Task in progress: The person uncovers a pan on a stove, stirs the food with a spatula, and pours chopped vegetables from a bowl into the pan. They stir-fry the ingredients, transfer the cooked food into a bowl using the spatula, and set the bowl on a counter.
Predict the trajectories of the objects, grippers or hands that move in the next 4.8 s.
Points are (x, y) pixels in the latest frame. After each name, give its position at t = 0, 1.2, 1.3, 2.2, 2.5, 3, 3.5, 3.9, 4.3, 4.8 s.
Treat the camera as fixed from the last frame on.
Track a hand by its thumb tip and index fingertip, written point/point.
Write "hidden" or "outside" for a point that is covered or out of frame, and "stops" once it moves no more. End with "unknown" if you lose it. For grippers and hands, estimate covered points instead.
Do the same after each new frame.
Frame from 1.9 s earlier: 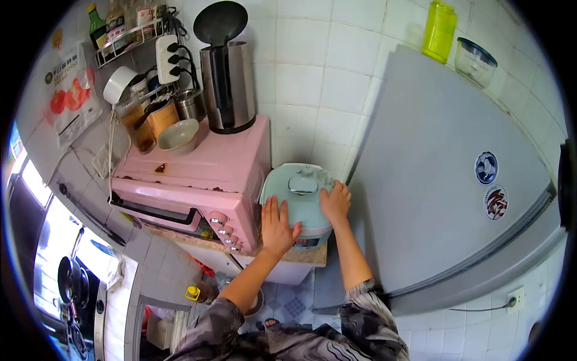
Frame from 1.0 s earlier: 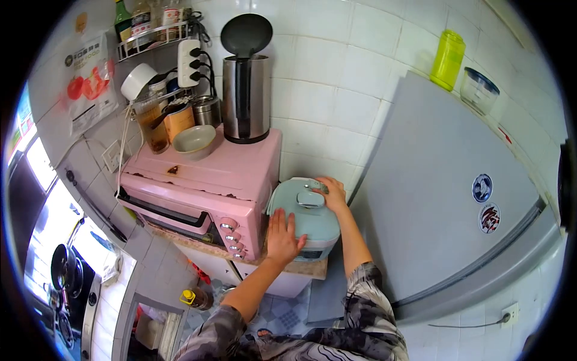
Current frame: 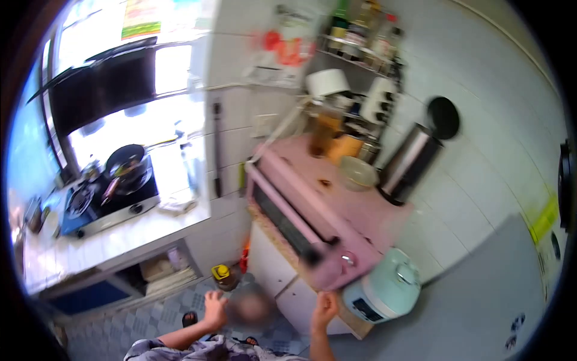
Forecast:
black wok with wooden handle: (127, 168) (113, 153) stops
dark spatula: hidden (116, 150) (115, 145) (116, 147) (130, 143) (131, 137) (116, 143) (118, 145) (120, 153) (129, 145)
left hand: (226, 311)/(230, 305) (113, 185)/(116, 187) stops
right hand: (325, 295)/(323, 301) (124, 145)/(125, 147) (124, 139)/(125, 140) (121, 150)/(123, 150) (132, 142)/(136, 143) (135, 139)/(137, 138) (125, 130)/(124, 133) (124, 141)/(125, 140) (128, 148)/(129, 149) (134, 144)/(138, 143)

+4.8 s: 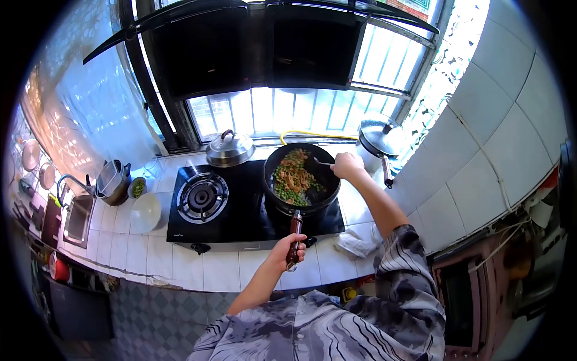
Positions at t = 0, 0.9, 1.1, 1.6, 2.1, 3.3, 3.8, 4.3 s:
black wok with wooden handle: (302, 178) (313, 168) (324, 159) (324, 160) (313, 176) (303, 179) stops
dark spatula: (324, 164) (355, 179) (358, 164) (361, 167) (361, 168) (306, 174) (331, 182) (322, 184)
left hand: (301, 236)/(303, 237) (304, 225)/(301, 222) (316, 199)/(313, 199) (314, 192)/(312, 193) (303, 229)/(301, 227) (297, 251)/(296, 243) (299, 245)/(298, 238) (301, 244)/(300, 237)
right hand: (335, 168)/(340, 167) (389, 171)/(386, 172) (385, 155)/(384, 156) (387, 162)/(386, 163) (381, 172)/(380, 171) (331, 165)/(321, 165) (345, 174)/(345, 172) (340, 176)/(340, 174)

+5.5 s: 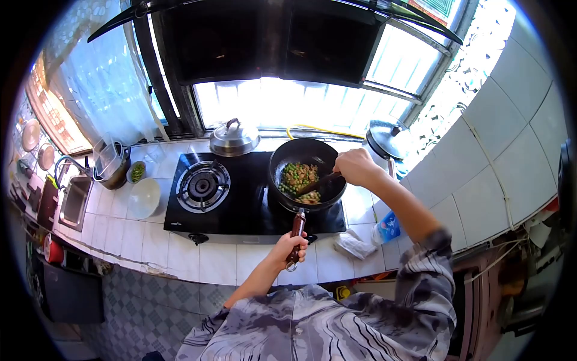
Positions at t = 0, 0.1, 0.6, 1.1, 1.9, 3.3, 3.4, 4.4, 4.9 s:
dark spatula: (321, 181) (325, 179) (319, 174) (335, 167) (353, 168) (335, 154) (337, 145) (329, 165) (330, 165)
left hand: (305, 242)/(305, 235) (306, 242)/(305, 235) (306, 241)/(305, 234) (306, 241)/(305, 235) (306, 242)/(304, 236) (285, 238)/(288, 231) (285, 238)/(288, 231) (292, 239)/(294, 233) (302, 242)/(302, 235)
right hand: (345, 174)/(342, 173) (352, 171)/(350, 171) (342, 173)/(342, 171) (353, 170)/(355, 168) (363, 156)/(372, 155) (350, 155)/(359, 155) (348, 150)/(355, 150) (355, 167)/(354, 165) (347, 172)/(347, 172)

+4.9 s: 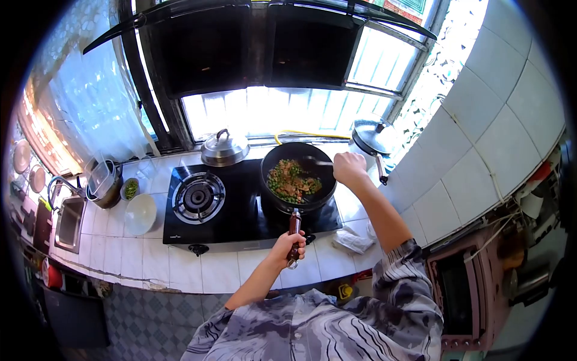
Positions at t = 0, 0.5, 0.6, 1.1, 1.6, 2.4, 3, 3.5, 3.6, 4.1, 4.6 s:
dark spatula: (322, 163) (308, 175) (301, 177) (320, 168) (308, 174) (324, 167) (309, 160) (329, 180) (328, 182) (309, 177) (310, 188)
left hand: (303, 240)/(302, 233) (303, 239)/(302, 234) (303, 239)/(302, 233) (303, 239)/(302, 233) (304, 239)/(302, 233) (306, 239)/(304, 233) (303, 238)/(302, 233) (302, 238)/(302, 232) (302, 238)/(302, 232) (287, 235)/(295, 238) (257, 265)/(263, 262)
right hand: (339, 168)/(339, 168) (334, 183)/(327, 179) (332, 183)/(322, 176) (345, 170)/(344, 169) (328, 184)/(329, 179) (337, 169)/(342, 168) (324, 160)/(329, 159) (351, 165)/(352, 165) (343, 173)/(343, 173) (333, 193)/(330, 183) (305, 249)/(313, 246)

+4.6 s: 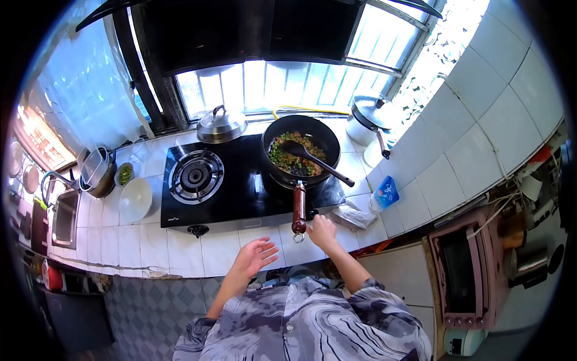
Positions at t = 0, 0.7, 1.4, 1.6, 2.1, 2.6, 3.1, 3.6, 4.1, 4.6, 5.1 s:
black wok with wooden handle: (300, 150) (299, 149) (164, 191) (120, 205) (102, 197) (114, 186) (119, 179) (116, 178) stops
dark spatula: (317, 162) (317, 162) (172, 183) (119, 201) (91, 183) (117, 169) (123, 183) (122, 174) (120, 164) (116, 168) (116, 175)
left hand: (262, 243)/(267, 239) (303, 199)/(304, 204) (166, 281)/(164, 276) (123, 286)/(122, 282) (111, 269)/(109, 266) (123, 256)/(120, 250) (123, 249)/(121, 245) (121, 248)/(117, 244) (120, 245)/(116, 242) stops
right hand: (309, 224)/(317, 222) (345, 195)/(337, 204) (182, 203)/(181, 188) (126, 215)/(123, 203) (95, 197)/(92, 188) (120, 175)/(120, 169) (130, 180)/(133, 177) (124, 170)/(126, 167) (122, 164)/(125, 161) (117, 167)/(117, 165) (120, 167)/(121, 165)

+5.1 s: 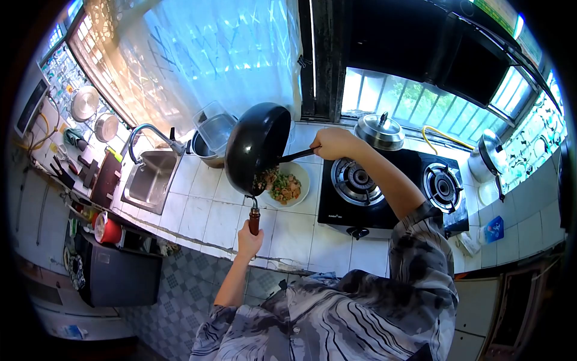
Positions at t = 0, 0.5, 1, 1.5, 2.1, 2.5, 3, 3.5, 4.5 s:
black wok with wooden handle: (258, 150) (260, 150) (262, 150) (265, 149) (266, 150) (262, 149) (261, 149) (249, 145) (227, 140)
dark spatula: (294, 156) (294, 158) (293, 162) (294, 156) (298, 169) (295, 172) (305, 177) (307, 177) (268, 167)
left hand: (261, 230)/(255, 226) (260, 230)/(253, 226) (259, 230)/(253, 227) (258, 228)/(252, 225) (255, 226)/(249, 223) (255, 227)/(249, 224) (255, 228)/(249, 224) (256, 230)/(250, 227) (228, 234)/(223, 230)
right hand: (319, 151)/(313, 149) (317, 152)/(313, 150) (318, 161)/(306, 157) (314, 164)/(310, 159) (320, 175)/(314, 169) (316, 189)/(315, 184) (331, 186)/(323, 178) (334, 193)/(328, 182) (305, 171)/(290, 161)

